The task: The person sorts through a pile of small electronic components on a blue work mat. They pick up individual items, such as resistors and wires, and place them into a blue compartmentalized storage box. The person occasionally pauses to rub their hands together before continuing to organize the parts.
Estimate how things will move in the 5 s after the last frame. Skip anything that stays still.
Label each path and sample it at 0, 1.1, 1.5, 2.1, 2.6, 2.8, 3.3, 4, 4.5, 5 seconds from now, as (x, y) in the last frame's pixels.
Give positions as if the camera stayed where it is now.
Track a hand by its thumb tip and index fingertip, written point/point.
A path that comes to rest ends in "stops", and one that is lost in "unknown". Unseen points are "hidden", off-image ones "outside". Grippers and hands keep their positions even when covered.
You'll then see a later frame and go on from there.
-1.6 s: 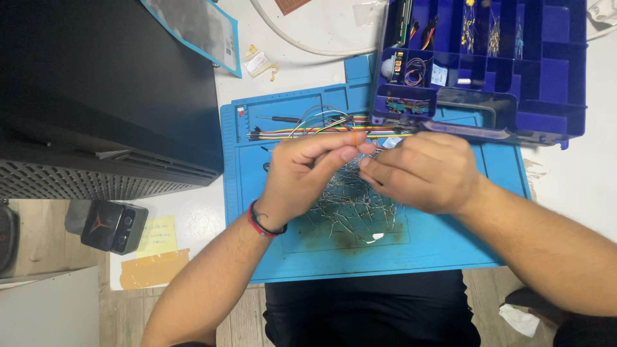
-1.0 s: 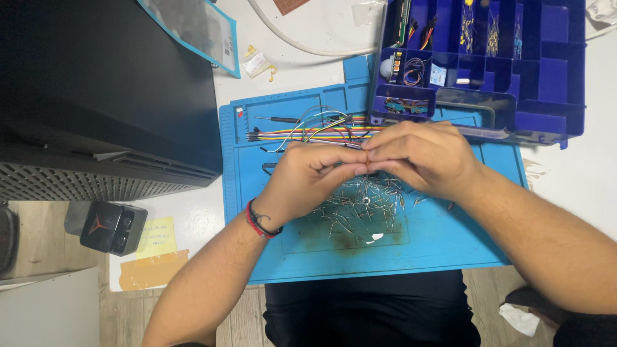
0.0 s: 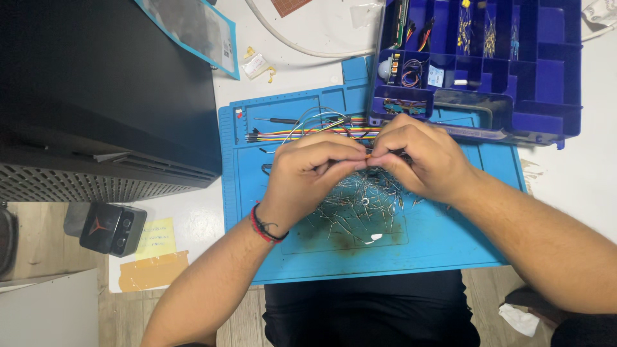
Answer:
orange jumper wire: (369, 155) (366, 148) (371, 153) (366, 152) (396, 87) (417, 67) (414, 69) (409, 71) (413, 76) (413, 76)
left hand: (366, 162)/(368, 155) (355, 150)/(363, 147) (356, 153)/(368, 151) (354, 154)/(360, 152) (347, 142)/(346, 119) (344, 141)/(342, 120) (337, 135)/(337, 120) (321, 129)/(326, 115) (318, 168)/(309, 166) (312, 164)/(300, 174)
right hand: (371, 156)/(374, 154) (369, 160)/(367, 137) (369, 157)/(369, 147) (374, 146)/(373, 149) (413, 87)/(415, 91) (437, 68)/(436, 68) (412, 90)/(407, 65) (422, 89)/(415, 62) (408, 110)/(397, 105) (391, 129)/(382, 124)

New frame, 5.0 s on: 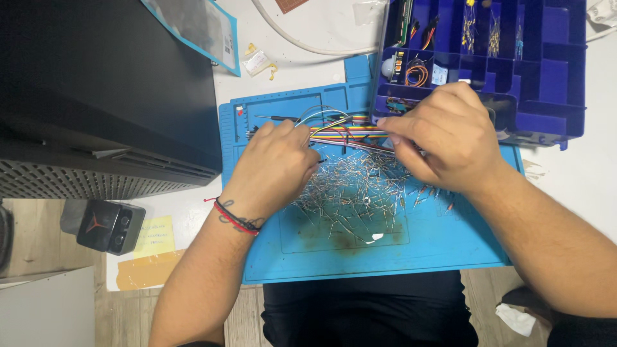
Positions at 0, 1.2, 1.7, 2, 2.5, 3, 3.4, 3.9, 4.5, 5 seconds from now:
left hand: (312, 163)/(301, 173) (324, 130)/(325, 127) (355, 155)/(357, 152) (353, 148)/(358, 144) (363, 159)/(367, 155) (368, 160)/(374, 151) (363, 156)/(369, 151) (359, 157)/(364, 154) stops
right hand: (394, 129)/(384, 123) (378, 144)/(375, 127) (363, 157)/(370, 152) (370, 146)/(376, 146) (373, 155)/(376, 156) (377, 150)/(378, 157) (372, 152)/(376, 153) (367, 159)/(375, 157) (370, 158)/(376, 157) (370, 153)/(373, 152)

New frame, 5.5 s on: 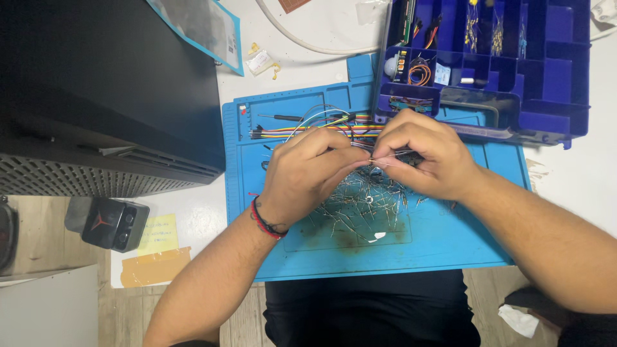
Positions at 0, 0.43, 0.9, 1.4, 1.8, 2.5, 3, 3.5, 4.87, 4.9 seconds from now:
left hand: (361, 155)/(364, 155) (362, 157)/(365, 155) (361, 153)/(365, 151) (360, 154)/(365, 152) (360, 152)/(368, 150) (356, 156)/(369, 151) (366, 153)/(358, 134) (365, 150)/(355, 137) (349, 168)/(340, 177) (351, 167)/(341, 176)
right hand: (373, 156)/(375, 156) (375, 150)/(379, 152) (371, 151)/(375, 150) (373, 150)/(374, 154) (372, 149)/(372, 151) (370, 151)/(371, 154) (477, 80)/(458, 83) (533, 20)/(533, 6) (418, 110)/(391, 110) (417, 112)/(390, 113)

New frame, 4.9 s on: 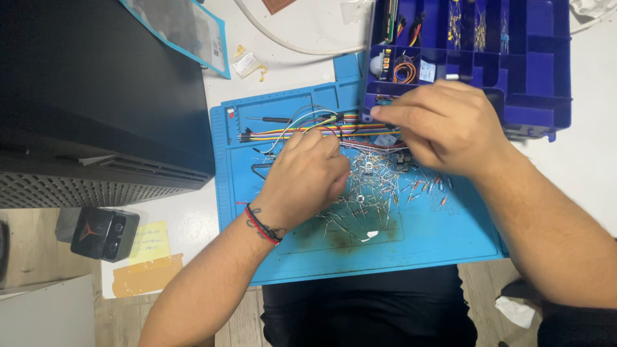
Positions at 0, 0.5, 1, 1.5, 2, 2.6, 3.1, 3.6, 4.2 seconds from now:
small component with wire legs: hidden (360, 151) (364, 149) (366, 151) (364, 156) (360, 165) (364, 171) (364, 162) (363, 160)
left hand: (340, 168)/(331, 177) (352, 155)/(354, 151) (357, 158)/(359, 144) (357, 160)/(361, 151) (357, 160)/(360, 154) (358, 166)/(358, 163) (360, 171)/(361, 169) (358, 163)/(358, 160) (354, 158)/(355, 157)
right hand: (402, 112)/(376, 113) (364, 170)/(370, 141) (368, 146)/(370, 148) (369, 147)/(369, 150) (367, 150)/(371, 152) (364, 160)/(368, 163) (367, 163)/(366, 168) (367, 157)/(369, 160) (369, 154)/(370, 155)

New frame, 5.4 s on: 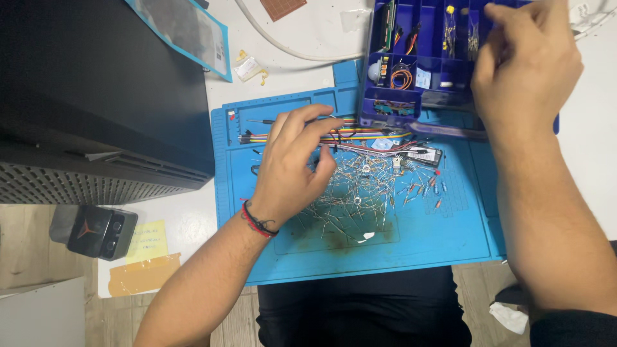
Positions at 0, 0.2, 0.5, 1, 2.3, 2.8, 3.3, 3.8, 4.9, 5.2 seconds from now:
tiny component with thin leads: hidden hidden hidden hidden hidden hidden hidden (354, 177) (345, 148) (345, 148)
left hand: (323, 146)/(340, 123) (327, 156)/(346, 130) (346, 174)/(349, 159) (347, 177)/(332, 181) (348, 208)/(342, 207) (347, 213)/(338, 210) (341, 199)/(331, 197) (347, 182)/(350, 171) (340, 149)/(344, 149) (341, 150)/(345, 149)
right hand: (499, 41)/(487, 12) (475, 39)/(472, 20) (401, 98)/(393, 90) (380, 175)/(371, 171) (369, 200)/(372, 198) (366, 204)/(369, 197) (361, 199)/(367, 195) (361, 175)/(365, 176) (383, 174)/(380, 169) (381, 175)/(381, 168)

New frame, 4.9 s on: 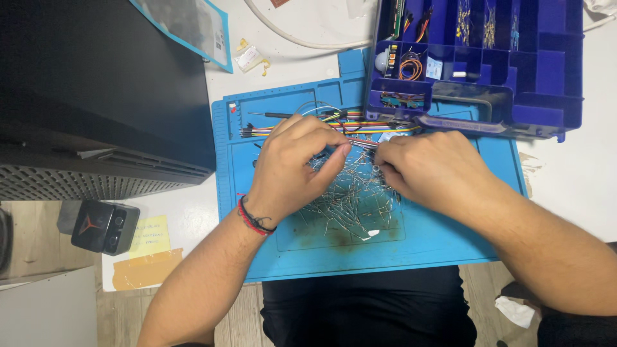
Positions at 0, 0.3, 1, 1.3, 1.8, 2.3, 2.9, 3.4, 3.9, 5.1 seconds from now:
tiny component with thin leads: (349, 144) (350, 144) (351, 146) (352, 149) (352, 148) (361, 155) (350, 143) (351, 148) hidden hidden
left hand: (344, 145)/(348, 145) (345, 146)/(349, 144) (348, 147)/(351, 144) (350, 148)/(351, 146) (349, 149)/(352, 148) (352, 156)/(362, 155) (347, 146)/(349, 146) (348, 150)/(351, 152) (340, 185)/(346, 181) (343, 156)/(338, 158)
right hand: (389, 170)/(386, 165) (387, 171)/(387, 163) (387, 170)/(388, 163) (384, 173)/(388, 169) (378, 171)/(379, 169) (372, 157)/(370, 153) (375, 162)/(373, 159) (378, 164)/(374, 159) (376, 159)/(378, 156) (371, 167)/(370, 161)

